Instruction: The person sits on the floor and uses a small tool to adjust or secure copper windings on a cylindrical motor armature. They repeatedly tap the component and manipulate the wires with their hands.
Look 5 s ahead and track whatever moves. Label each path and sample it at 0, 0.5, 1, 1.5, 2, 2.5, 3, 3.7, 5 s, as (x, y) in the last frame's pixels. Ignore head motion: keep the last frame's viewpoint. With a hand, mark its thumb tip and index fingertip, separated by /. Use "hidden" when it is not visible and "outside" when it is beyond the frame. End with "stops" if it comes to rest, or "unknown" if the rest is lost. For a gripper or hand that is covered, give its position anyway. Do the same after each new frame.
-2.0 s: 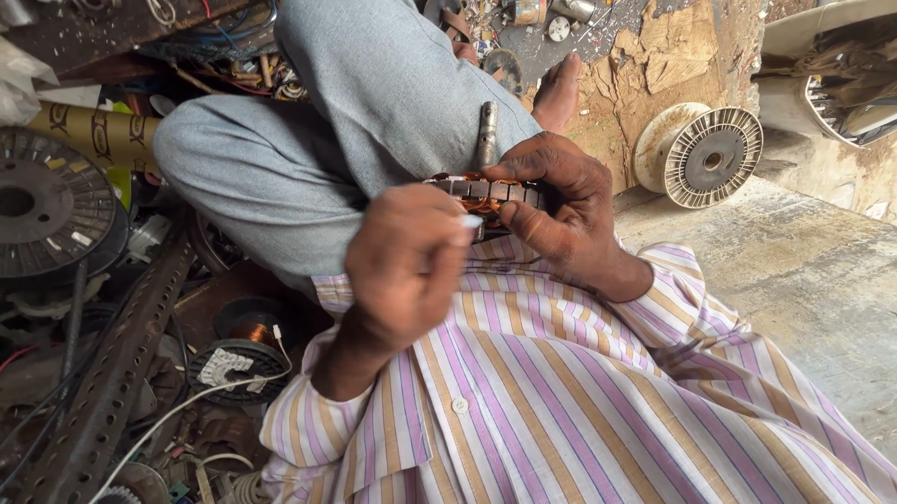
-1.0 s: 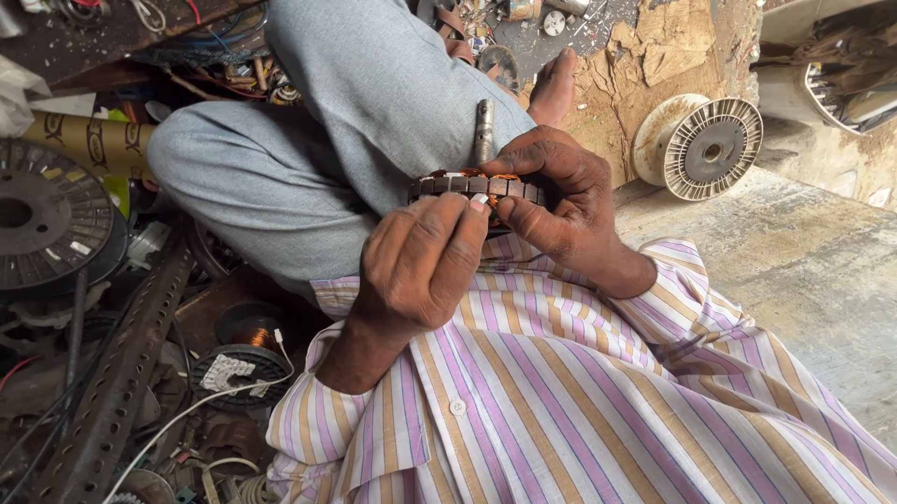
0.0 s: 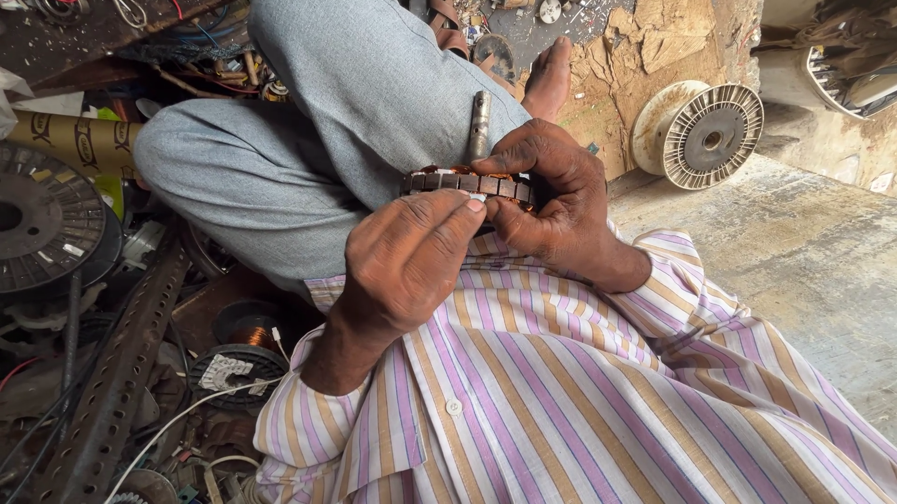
copper-wound motor armature with steel shaft: (472, 186) (469, 186) (478, 186) (479, 208) (475, 184) (477, 164) (481, 159) (497, 181) (490, 198)
left hand: (472, 215)/(474, 197) (475, 219)/(473, 200) (484, 212)/(479, 186) (478, 206)/(470, 194) (458, 197)/(462, 178) (472, 169)/(459, 156) (451, 156)/(448, 142) (481, 201)/(490, 177) (480, 210)/(475, 150)
right hand: (484, 214)/(484, 169) (487, 209)/(482, 170) (494, 208)/(486, 166) (491, 216)/(492, 179) (493, 190)/(491, 166) (499, 159)/(489, 132) (481, 182)/(484, 127) (497, 209)/(485, 151) (514, 133)/(498, 115)

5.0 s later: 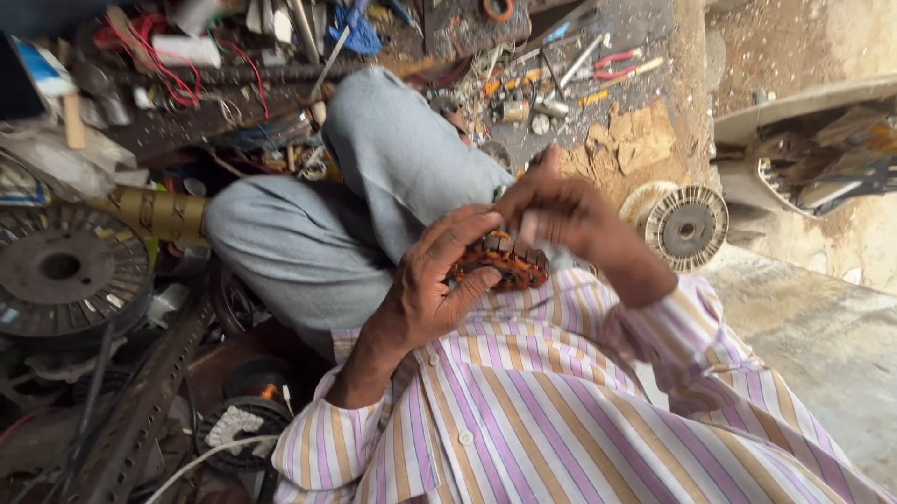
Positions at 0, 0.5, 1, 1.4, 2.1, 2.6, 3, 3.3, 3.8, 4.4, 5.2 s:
orange-handled scissors: (495, 4) (495, 4) (495, 4) (495, 4) (514, 134) (528, 233) (533, 224) (535, 223) (539, 217) (541, 213) (505, 59)
left hand: (490, 271)/(486, 222) (522, 223)/(519, 219) (495, 203)/(480, 168) (488, 196)/(485, 181) (470, 206)/(476, 193) (476, 205)/(475, 192) (473, 201)/(474, 187) (474, 200)/(475, 186) (477, 197)/(478, 184) (483, 194)/(483, 177) (473, 185)/(471, 177)

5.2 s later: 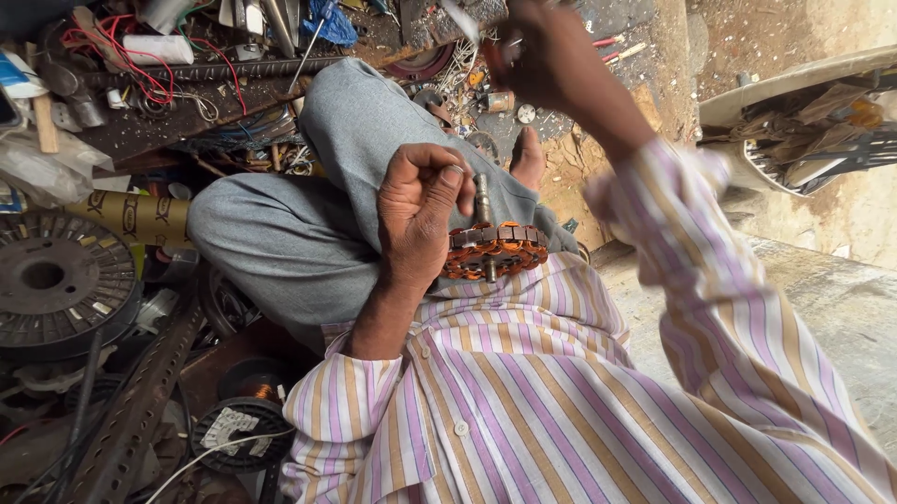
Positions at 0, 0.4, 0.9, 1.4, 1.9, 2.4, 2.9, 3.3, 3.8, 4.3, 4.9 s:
small white insulation strip: (461, 169) (465, 171) (474, 236) (484, 265) (483, 269) (486, 264) (489, 265) (502, 263) (516, 261) (502, 255) hidden
left hand: (458, 174)/(455, 166) (462, 183)/(460, 164) (471, 237)/(467, 225) (472, 287)/(482, 270) (467, 285)/(479, 274) (487, 289)/(485, 270) (489, 287)/(488, 270) (491, 287)/(496, 266) (500, 269)/(485, 230) (496, 263)/(489, 251) (475, 281)/(485, 263)

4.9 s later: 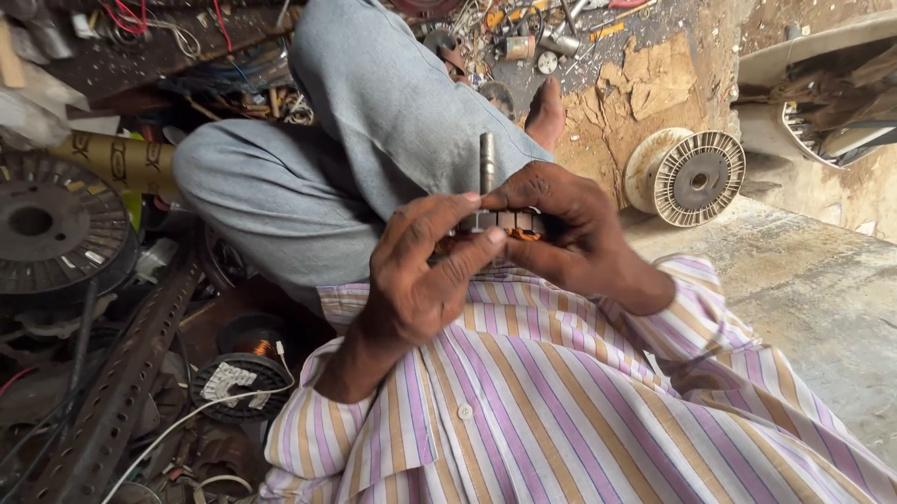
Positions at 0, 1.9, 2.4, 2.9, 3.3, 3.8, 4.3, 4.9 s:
orange-handled scissors: hidden outside outside (530, 56) (557, 167) (543, 70) hidden hidden
small white insulation strip: hidden (456, 121) (482, 127) (504, 132) (509, 127) (502, 121) (496, 116) (481, 204)
left hand: (480, 248)/(492, 231) (492, 79)/(500, 53) (500, 139)/(498, 130) (496, 133)/(493, 125) (498, 133)/(494, 121) (494, 129)/(491, 123) (495, 136)/(496, 108) (478, 204)/(470, 191)

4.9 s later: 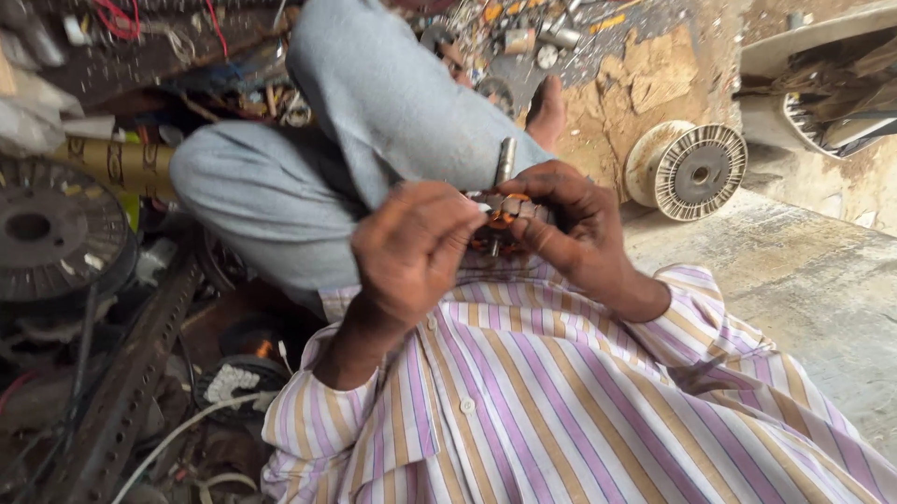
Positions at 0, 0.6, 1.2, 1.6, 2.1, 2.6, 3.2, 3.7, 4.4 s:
small white insulation strip: (482, 207) (494, 232) (500, 225) (504, 223) (510, 220) hidden hidden hidden hidden
left hand: (479, 206)/(471, 195) (471, 245)/(487, 235) (487, 247)/(495, 228) (499, 237)/(499, 210) (499, 227)/(493, 212) (482, 241)/(496, 225) (470, 242)/(491, 233) (450, 237)/(441, 175) (478, 230)/(495, 196)
right hand: (518, 227)/(507, 191) (511, 238)/(514, 210) (512, 242)/(513, 210) (518, 243)/(516, 209) (519, 237)/(521, 210) (506, 252)/(493, 202) (531, 239)/(514, 207) (558, 216)/(548, 175) (518, 252)/(522, 216)

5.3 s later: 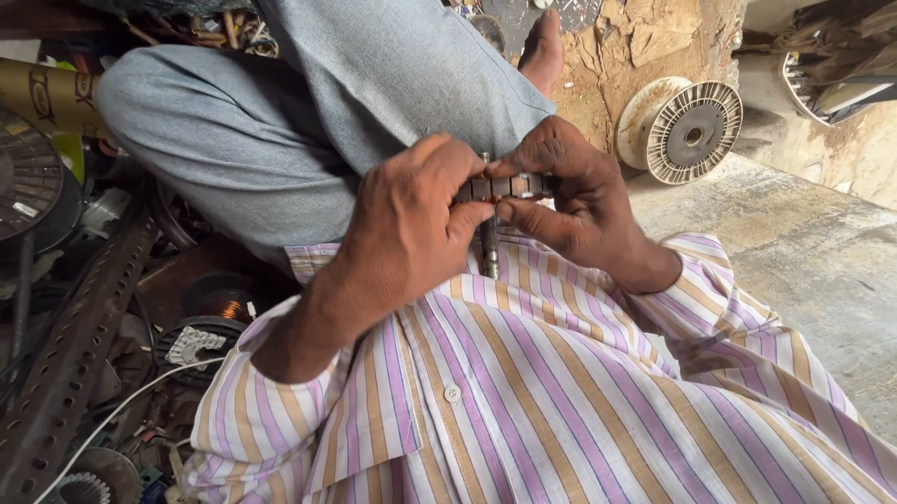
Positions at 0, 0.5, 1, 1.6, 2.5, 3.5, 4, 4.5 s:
orange-handled scissors: hidden outside outside outside (564, 87) (556, 138) outside hidden
small white insulation strip: hidden hidden hidden (529, 104) hidden (495, 91) (500, 82) (504, 73)
right hand: (506, 215)/(503, 175) (500, 204)/(492, 167) (497, 208)/(490, 172) outside (564, 143)/(543, 58) (551, 161)/(531, 113) outside outside

